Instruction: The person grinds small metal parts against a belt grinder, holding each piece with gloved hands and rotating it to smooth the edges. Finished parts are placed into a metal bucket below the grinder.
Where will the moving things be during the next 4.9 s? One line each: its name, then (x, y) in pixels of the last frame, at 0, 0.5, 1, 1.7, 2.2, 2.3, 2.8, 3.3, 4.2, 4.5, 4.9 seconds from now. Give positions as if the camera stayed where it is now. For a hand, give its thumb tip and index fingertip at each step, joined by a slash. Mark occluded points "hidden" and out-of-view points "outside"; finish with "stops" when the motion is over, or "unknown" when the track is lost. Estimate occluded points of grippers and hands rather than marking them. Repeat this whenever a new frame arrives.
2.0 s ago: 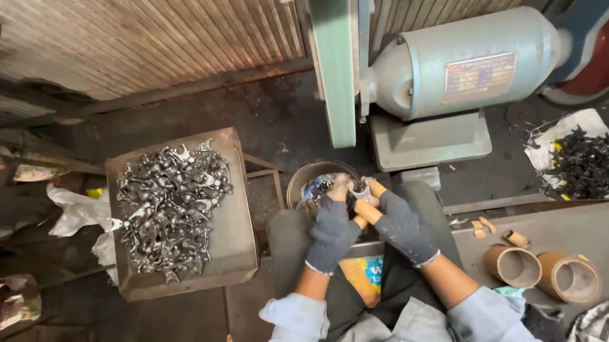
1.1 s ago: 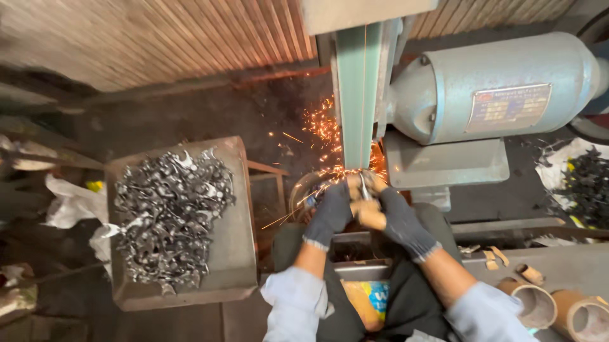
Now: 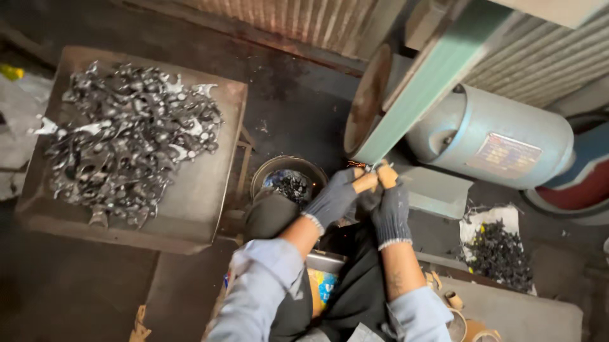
forked metal part: (372, 169) (384, 223) (391, 327) (371, 325) outside outside outside outside hidden hidden hidden
left hand: (374, 182)/(374, 191) (384, 245)/(382, 222) outside/(380, 338) (346, 340)/(356, 314) outside outside outside outside (214, 149)/(201, 145) (233, 158)/(226, 146) (348, 263)/(335, 222)
right hand: (388, 173)/(381, 169) (397, 223)/(384, 212) outside/(391, 311) outside/(386, 306) outside/(369, 315) outside/(371, 314) (375, 338)/(368, 306) (372, 339)/(364, 310) (312, 248)/(324, 232) (310, 249)/(323, 226) (355, 238)/(353, 217)

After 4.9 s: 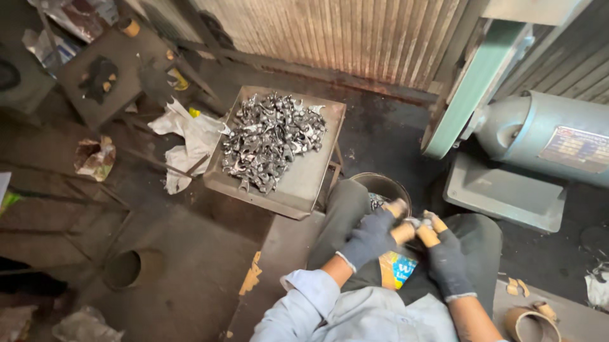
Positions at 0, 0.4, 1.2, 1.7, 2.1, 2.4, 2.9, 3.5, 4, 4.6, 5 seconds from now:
forked metal part: (417, 223) (409, 219) hidden hidden (424, 196) (434, 173) (441, 177) (452, 176) (435, 174) (426, 177) (438, 178)
left hand: (413, 233)/(404, 203) (408, 221)/(407, 202) (423, 180)/(416, 181) (431, 211)/(433, 207) (427, 206)/(425, 200) (431, 177)/(434, 182) (440, 178)/(442, 179) (447, 180)/(451, 181) (430, 186)/(432, 182) (426, 185)/(421, 181) (426, 182)/(427, 180)
right hand: (423, 224)/(423, 211) (414, 223)/(401, 232) (431, 167)/(416, 166) (424, 204)/(425, 189) (421, 214)/(422, 195) (438, 180)/(428, 179) (447, 178)/(439, 183) (458, 178)/(454, 175) (434, 179)/(429, 179) (437, 172)/(424, 175) (434, 179)/(436, 175)

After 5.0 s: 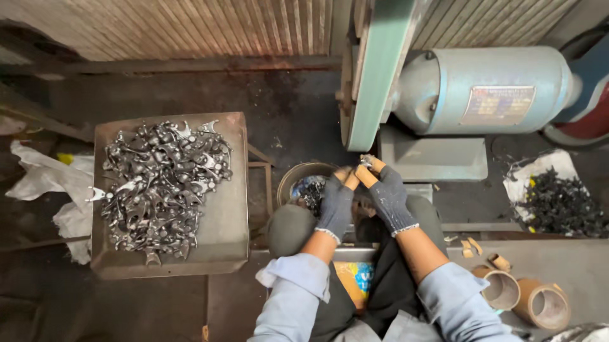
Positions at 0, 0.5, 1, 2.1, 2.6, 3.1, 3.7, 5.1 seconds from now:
forked metal part: (364, 163) (351, 157) (369, 160) (356, 165) (365, 203) (356, 164) (359, 175) hidden
left hand: (354, 170)/(355, 166) (350, 162)/(348, 158) (365, 162)/(362, 164) (355, 164)/(364, 165) (378, 221)/(359, 186) (354, 158)/(364, 160) (370, 198)/(368, 178) (219, 166)/(205, 157)
right hand: (361, 168)/(361, 160) (358, 160)/(352, 168) (374, 159)/(369, 171) (349, 172)/(344, 166) (366, 201)/(351, 199) (347, 181)/(350, 171) (360, 178)/(349, 177) (337, 210)/(338, 192)

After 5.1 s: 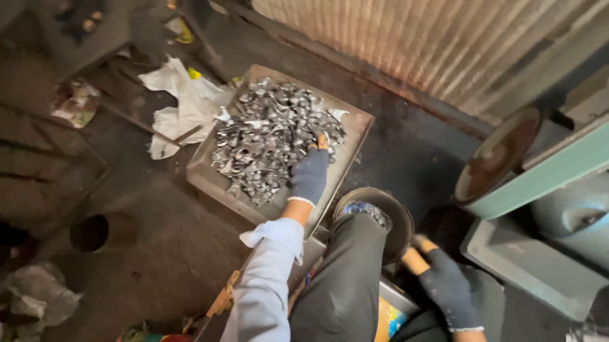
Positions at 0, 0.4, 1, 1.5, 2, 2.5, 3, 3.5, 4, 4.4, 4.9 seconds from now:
forked metal part: hidden (428, 241) (448, 215) (464, 224) (472, 227) (462, 236) (453, 221) (460, 228) (446, 215) (458, 225) (478, 233)
left hand: (324, 152)/(317, 139) (432, 258)/(427, 229) (451, 221)/(434, 221) (460, 225)/(462, 224) (469, 231)/(473, 229) (448, 248)/(449, 236) (450, 235)/(455, 226) (449, 235)/(449, 228) (442, 217)/(437, 213) (454, 231)/(442, 233) (473, 241)/(465, 238)
right hand: (411, 256)/(418, 240) (415, 253)/(436, 231) (455, 220)/(440, 214) (471, 235)/(458, 231) (484, 235)/(473, 230) (461, 241)/(469, 230) (461, 228)/(457, 233) (457, 234)/(454, 229) (455, 222)/(441, 222) (469, 231)/(456, 235) (492, 247)/(489, 236)

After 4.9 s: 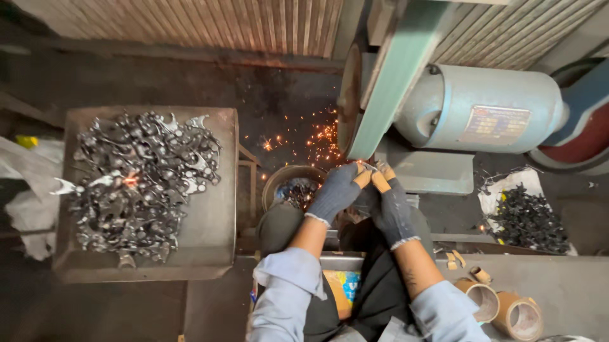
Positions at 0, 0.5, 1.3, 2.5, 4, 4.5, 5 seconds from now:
forked metal part: (368, 167) (356, 178) (356, 200) (349, 179) hidden hidden hidden
forked metal part: hidden hidden hidden hidden hidden (343, 207) (338, 169)
left hand: (368, 176)/(363, 175) (361, 198)/(360, 179) (368, 222)/(346, 182) (356, 207)/(345, 171) (269, 184)/(255, 170) (346, 219)/(335, 215) (336, 178)/(334, 170)
right hand: (380, 174)/(376, 166) (363, 204)/(363, 175) (361, 212)/(347, 200) (352, 186)/(343, 183) (310, 218)/(317, 187) (356, 210)/(339, 201) (344, 169)/(331, 173)

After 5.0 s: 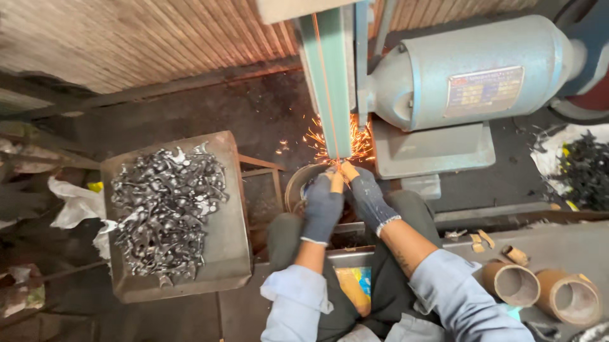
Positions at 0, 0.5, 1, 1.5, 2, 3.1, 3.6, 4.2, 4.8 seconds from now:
forked metal part: (339, 164) (350, 158) (361, 168) (339, 160) (345, 159) (351, 159) (367, 154) (356, 185) (348, 163)
left hand: (337, 174)/(335, 166) (348, 164)/(352, 160) (365, 182)/(354, 165) (342, 169)/(337, 165) (348, 167)/(342, 166) (348, 163)/(347, 163) (366, 161)/(364, 166) (360, 211)/(356, 180) (350, 167)/(356, 164)
right hand: (345, 163)/(334, 169) (360, 162)/(354, 161) (368, 170)/(375, 147) (339, 157)/(338, 164) (354, 154)/(342, 155) (358, 160)/(352, 167) (373, 156)/(368, 163) (357, 204)/(359, 192) (343, 173)/(341, 171)

